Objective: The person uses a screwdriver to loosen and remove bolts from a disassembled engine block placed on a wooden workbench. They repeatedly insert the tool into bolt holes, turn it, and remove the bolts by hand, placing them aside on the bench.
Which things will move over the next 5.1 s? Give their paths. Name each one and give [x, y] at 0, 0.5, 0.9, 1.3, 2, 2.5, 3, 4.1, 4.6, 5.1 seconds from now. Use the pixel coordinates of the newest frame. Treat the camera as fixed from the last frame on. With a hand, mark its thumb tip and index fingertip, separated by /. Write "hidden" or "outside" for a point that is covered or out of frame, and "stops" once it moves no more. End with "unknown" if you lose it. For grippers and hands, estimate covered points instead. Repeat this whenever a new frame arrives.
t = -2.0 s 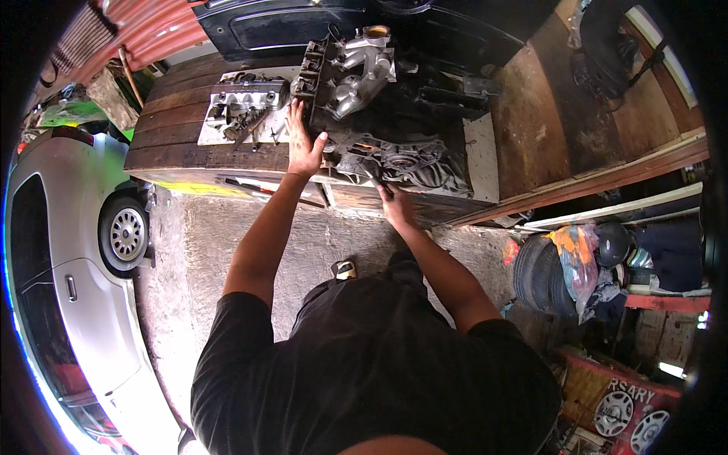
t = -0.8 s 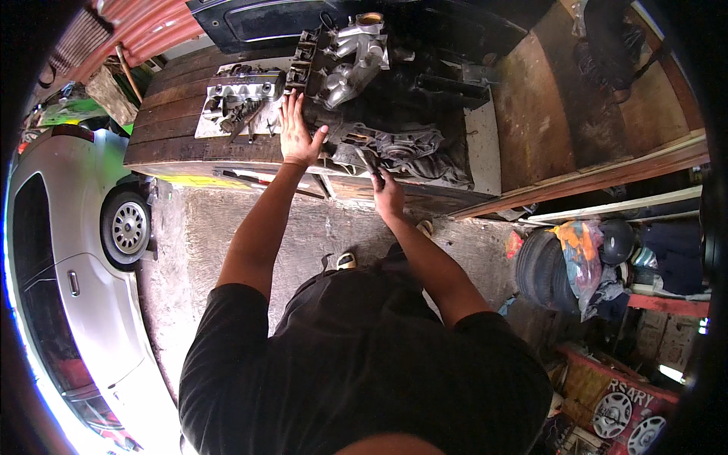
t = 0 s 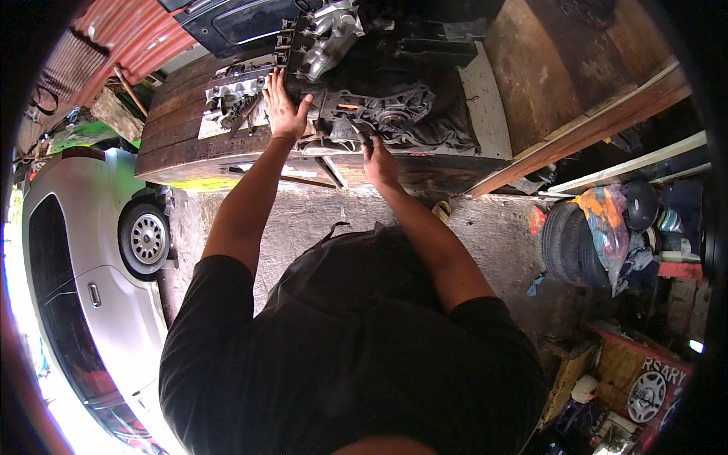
black-handled screwdriver: [362, 134] [371, 136] [365, 140] [366, 136] [359, 135] [355, 135] [357, 139] [406, 160] [440, 150] [424, 135]
right hand: [362, 145]/[372, 137] [372, 146]/[382, 143] [363, 146]/[375, 140] [364, 143]/[375, 138] [359, 146]/[370, 138] [353, 146]/[364, 140] [353, 148]/[366, 141] [402, 172]/[409, 163] [437, 157]/[441, 155] [426, 147]/[434, 138]

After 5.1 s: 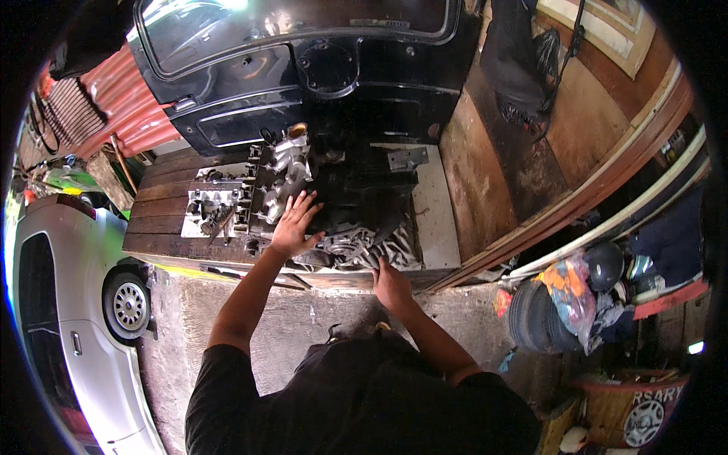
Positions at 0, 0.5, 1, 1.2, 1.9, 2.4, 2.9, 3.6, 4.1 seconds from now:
black-handled screwdriver: [372, 259] [374, 257] [377, 271] [375, 286] [365, 248] [358, 248] [345, 244] [349, 224] [350, 222]
left hand: [323, 234]/[320, 203] [316, 225]/[312, 197] [297, 218]/[289, 189] [298, 213]/[286, 182] [303, 210]/[291, 183] [303, 210]/[293, 182] [294, 204]/[290, 181] stops
right hand: [373, 271]/[381, 261] [375, 267]/[376, 254] [373, 277]/[381, 267] [368, 289]/[377, 278] [359, 259]/[371, 250] [351, 254]/[366, 248] [342, 252]/[359, 242] [347, 233]/[356, 224] [347, 228]/[352, 222]

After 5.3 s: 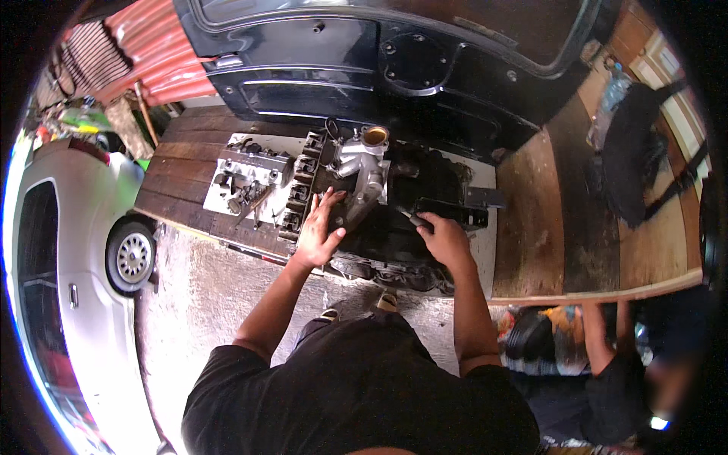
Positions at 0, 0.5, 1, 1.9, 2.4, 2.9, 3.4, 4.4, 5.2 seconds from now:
black-handled screwdriver: [416, 220] [403, 209] [392, 157] [343, 154] [340, 148] [341, 149] [344, 150] [353, 161] [350, 163]
left hand: [346, 231]/[337, 192] [313, 212]/[307, 186] [288, 200]/[277, 191] [299, 213]/[286, 199] [293, 210]/[278, 196] [299, 198]/[282, 185] [293, 200]/[278, 189] unknown
right hand: [418, 230]/[422, 216] [410, 220]/[409, 208] [409, 167]/[400, 156] [350, 153]/[349, 144] [347, 147]/[349, 136] [347, 150]/[352, 140] [350, 149]/[354, 137] [356, 162]/[362, 150] [352, 164]/[361, 152]

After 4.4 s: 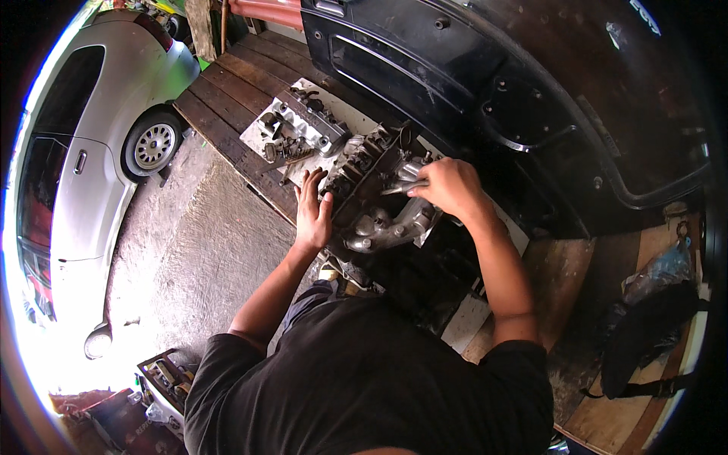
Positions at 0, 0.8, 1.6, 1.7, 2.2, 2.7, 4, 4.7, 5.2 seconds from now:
black-handled screwdriver: [409, 185] [405, 186] [407, 171] [402, 179] [408, 181] [409, 186] [407, 164] [410, 166] [413, 179]
right hand: [411, 189]/[424, 179] [406, 189]/[421, 179] [411, 175]/[422, 167] [406, 181]/[417, 171] [411, 184]/[422, 174] [416, 189]/[423, 179] [407, 171]/[419, 165] [411, 174]/[424, 168] [419, 183]/[434, 177]

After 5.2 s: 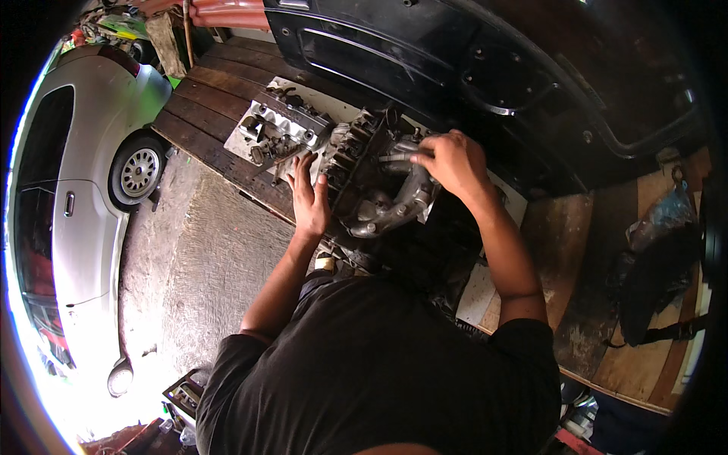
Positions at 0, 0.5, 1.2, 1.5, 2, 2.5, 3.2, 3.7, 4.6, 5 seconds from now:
black-handled screwdriver: [407, 157] [417, 171] [398, 143] [406, 165] [409, 170] [404, 176] [400, 163] [402, 156] [399, 138] [404, 155]
left hand: [324, 174]/[314, 153] [341, 171]/[326, 149] [342, 174]/[329, 151] [342, 175]/[330, 151] [347, 172]/[332, 148] [357, 175]/[344, 146] [356, 174]/[350, 149] [346, 163]/[337, 141] [335, 156]/[329, 142] [329, 154]/[327, 142]
right hand: [415, 160]/[428, 152] [419, 171]/[426, 160] [405, 155]/[412, 143] [408, 168]/[415, 156] [410, 176]/[416, 164] [406, 178]/[416, 174] [399, 171]/[413, 170] [400, 164]/[416, 161] [398, 147]/[415, 142] [403, 154]/[419, 148]

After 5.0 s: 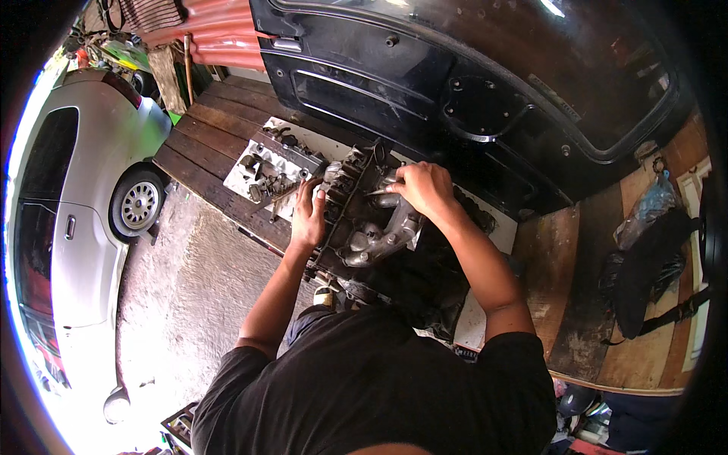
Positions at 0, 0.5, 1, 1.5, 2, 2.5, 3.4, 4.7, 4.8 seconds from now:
black-handled screwdriver: [390, 189] [386, 175] [383, 182] [387, 188] [388, 195] [362, 187] [384, 174] [402, 171] [397, 176]
left hand: [321, 191]/[319, 181] [319, 194]/[317, 183] [323, 196]/[319, 185] [321, 197]/[320, 185] [321, 198]/[320, 184] [306, 202]/[306, 180] unknown
right hand: [389, 188]/[403, 181] [393, 181]/[398, 183] [392, 189]/[395, 193] [388, 193]/[396, 192] [391, 195]/[399, 193] [365, 191]/[371, 183] [392, 181]/[391, 170] [408, 177]/[408, 169] [408, 182]/[406, 174]

